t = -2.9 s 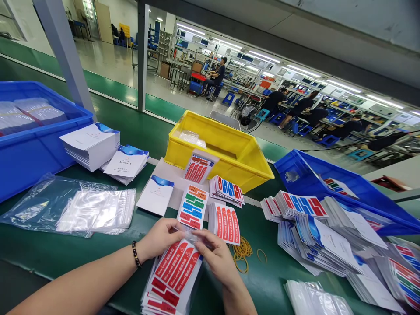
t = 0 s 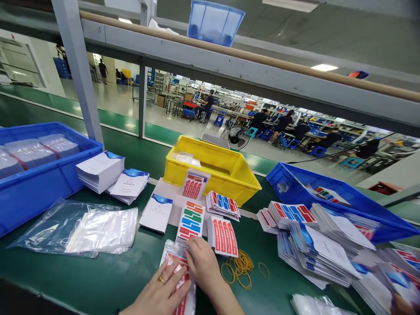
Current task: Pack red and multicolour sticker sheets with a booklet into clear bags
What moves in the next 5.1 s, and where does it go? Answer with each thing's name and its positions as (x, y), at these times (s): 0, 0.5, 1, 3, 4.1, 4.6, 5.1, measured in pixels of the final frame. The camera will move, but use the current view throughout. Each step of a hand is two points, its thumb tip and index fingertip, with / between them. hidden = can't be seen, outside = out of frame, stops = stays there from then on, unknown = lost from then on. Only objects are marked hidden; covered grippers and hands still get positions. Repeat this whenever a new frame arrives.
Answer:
clear bag of red stickers and booklet: (177, 273) (172, 292) stops
clear plastic bag: hidden hidden (104, 234) (181, 260) (178, 272) (176, 283) (180, 287)
white and blue booklet: (156, 213) (156, 213) (156, 213) (156, 213) (156, 213) (156, 214) (182, 239)
left hand: (180, 314)/(192, 284) outside/(190, 287) (123, 238)/(126, 240) (185, 251)/(178, 259) (185, 257)/(180, 265) (183, 299)/(182, 301) (173, 221)/(191, 235)
right hand: (188, 249)/(183, 249) (171, 288)/(174, 257) (202, 282)/(199, 271) (189, 249)/(188, 262) (200, 268)/(207, 282) (154, 232)/(151, 222) (200, 251)/(190, 250)

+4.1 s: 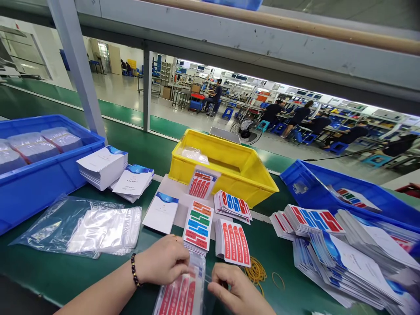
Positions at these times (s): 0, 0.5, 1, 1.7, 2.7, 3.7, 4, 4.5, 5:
clear plastic bag: (184, 282) (181, 292) (185, 297) (185, 297) (185, 297) (185, 297) (185, 297) (185, 297) (181, 296)
white and blue booklet: (161, 213) (160, 214) (187, 246) (193, 277) hidden hidden hidden hidden hidden
multicolour sticker sheet: (198, 225) (198, 225) (198, 225) (198, 222) (194, 270) (184, 277) (177, 273) hidden hidden
red sticker sheet: (235, 242) (235, 242) (235, 242) (235, 242) (233, 239) (198, 253) (193, 256) (204, 260) (213, 247)
left hand: (191, 267)/(186, 275) (189, 313)/(187, 314) (178, 226)/(198, 242) (194, 270)/(204, 265) (200, 250)/(202, 256) (191, 236)/(202, 247) (195, 247)/(200, 252) (200, 265)/(202, 266) (195, 266)/(194, 273)
right hand: (208, 281)/(215, 297) (158, 234)/(155, 223) (210, 267)/(199, 266) (211, 213)/(212, 215) (230, 237)/(231, 246) (194, 273)/(186, 264) (186, 285)/(181, 278) (221, 249)/(217, 243) (230, 243)/(228, 239)

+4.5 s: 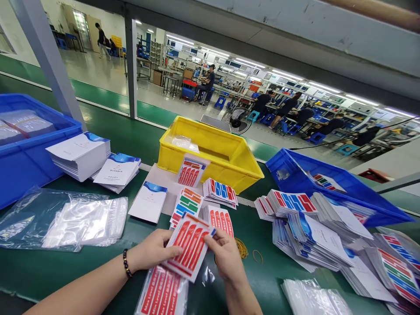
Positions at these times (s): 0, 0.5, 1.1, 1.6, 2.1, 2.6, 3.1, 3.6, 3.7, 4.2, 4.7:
clear plastic bag: (171, 284) (166, 281) (164, 286) (166, 283) (161, 285) (157, 281) (152, 292) stops
red sticker sheet: (189, 246) (197, 232) (156, 287) (159, 288) (156, 289) (151, 288) (154, 293) stops
clear plastic bag: hidden hidden hidden hidden hidden hidden (78, 230) (95, 228) (135, 252) (167, 267) (161, 271)
left hand: (185, 251)/(187, 251) (181, 252)/(179, 259) (182, 243)/(180, 246) (178, 241)/(175, 245) (179, 242)/(177, 246) (161, 221)/(168, 220) (113, 221)/(112, 227) (122, 226)/(120, 235) (142, 235)/(139, 245) (182, 234)/(177, 246) (180, 243)/(173, 251)
right hand: (206, 234)/(203, 229) (215, 228)/(214, 224) (185, 258)/(180, 258) (183, 245)/(186, 248) (181, 242)/(179, 251) (145, 305)/(146, 255) (153, 275)/(154, 248) unknown

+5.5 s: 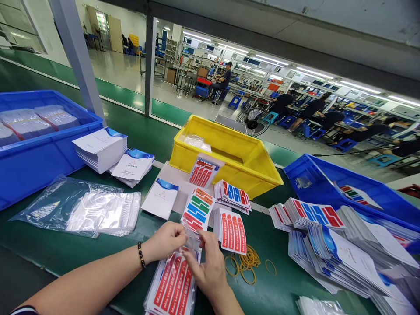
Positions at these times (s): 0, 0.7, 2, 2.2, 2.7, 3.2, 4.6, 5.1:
clear plastic bag: (180, 262) (172, 271) (178, 290) stops
white and blue booklet: (160, 198) (160, 198) (192, 250) (185, 252) (180, 264) hidden hidden hidden
multicolour sticker sheet: (198, 211) (198, 211) (198, 211) (198, 207) (200, 244) (185, 256) (174, 256) hidden
red sticker sheet: (233, 231) (233, 231) (233, 231) (233, 231) (233, 231) (231, 230) (192, 240) (188, 256)
left hand: (188, 238)/(179, 244) (183, 252)/(179, 260) (186, 241)/(196, 238) (188, 240)/(196, 238) (188, 221)/(198, 236) (193, 232)/(196, 240) (191, 225)/(197, 236) (194, 240)/(198, 240)
right hand: (192, 245)/(194, 236) (199, 240)/(193, 246) (214, 205)/(214, 199) (208, 201)/(210, 197) (218, 216)/(215, 221) (224, 239)/(229, 235) (184, 256)/(179, 252) (210, 237)/(207, 229)

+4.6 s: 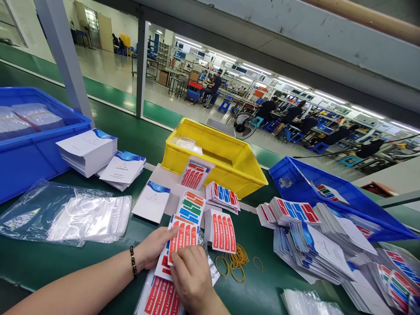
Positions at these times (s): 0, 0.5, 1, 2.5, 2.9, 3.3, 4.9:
clear plastic bag: (174, 287) (174, 287) (169, 283) (168, 281) (164, 284) (162, 285) hidden
red sticker sheet: (183, 242) (179, 258) (199, 232) (166, 288) (160, 289) (160, 293) hidden
left hand: (182, 227)/(189, 238) (186, 242)/(190, 242) (185, 253)/(186, 261) (180, 242)/(177, 247) (182, 246)/(178, 253) (169, 221)/(175, 219) (182, 240)/(181, 246)
right hand: (175, 260)/(170, 256) (201, 239)/(198, 231) (218, 229)/(218, 224) (188, 246)/(189, 251) (182, 246)/(183, 255) (175, 262)/(172, 243) unknown

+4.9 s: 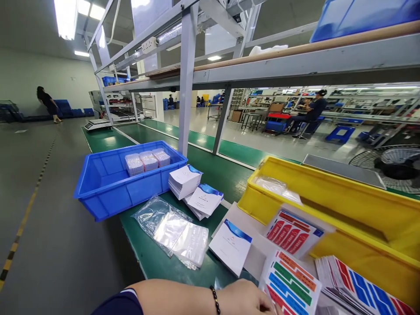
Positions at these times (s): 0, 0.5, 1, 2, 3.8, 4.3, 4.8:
clear plastic bag: (220, 287) (218, 289) outside outside hidden outside outside
white and blue booklet: (230, 247) (230, 247) (230, 247) (230, 247) hidden outside outside

